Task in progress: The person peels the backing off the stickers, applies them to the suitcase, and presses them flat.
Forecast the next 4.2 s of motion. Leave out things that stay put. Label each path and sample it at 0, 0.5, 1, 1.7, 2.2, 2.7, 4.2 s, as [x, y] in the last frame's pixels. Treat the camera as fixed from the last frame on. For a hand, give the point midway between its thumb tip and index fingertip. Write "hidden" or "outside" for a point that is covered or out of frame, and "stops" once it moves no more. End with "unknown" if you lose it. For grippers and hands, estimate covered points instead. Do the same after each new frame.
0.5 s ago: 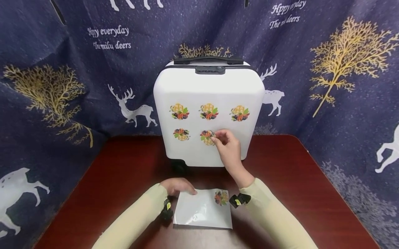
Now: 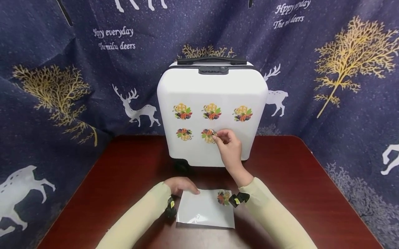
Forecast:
right hand: [214, 136] [213, 135] [214, 136] [213, 136] [211, 157] [214, 183] [220, 197]

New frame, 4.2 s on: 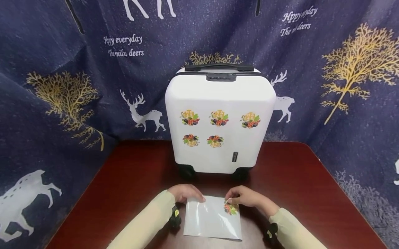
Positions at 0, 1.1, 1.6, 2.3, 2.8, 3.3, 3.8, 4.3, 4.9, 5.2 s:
left hand: [203, 204] [210, 203] [215, 203] [220, 203] stops

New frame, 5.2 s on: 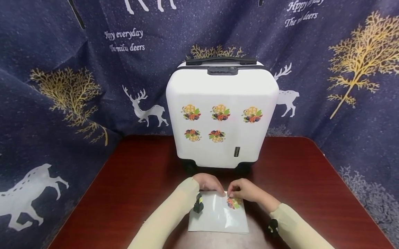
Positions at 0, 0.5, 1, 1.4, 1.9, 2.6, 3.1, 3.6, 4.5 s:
colorful fruit sticker: [234, 203] [234, 204] [237, 202] [241, 203] [242, 203] [243, 197] [241, 179] [243, 158] [245, 143]
right hand: [229, 197] [232, 198] [237, 197] [241, 198] [243, 198] [244, 192] [243, 175] [248, 155] [253, 139]

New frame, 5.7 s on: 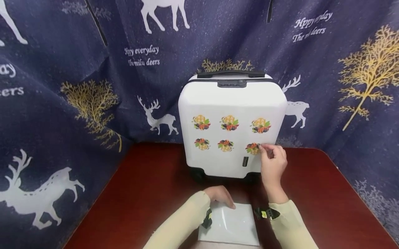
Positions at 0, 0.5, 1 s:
glossy white sticker backing sheet: [229, 223] [229, 223] [230, 214]
right hand: [261, 145] [271, 146] [283, 171]

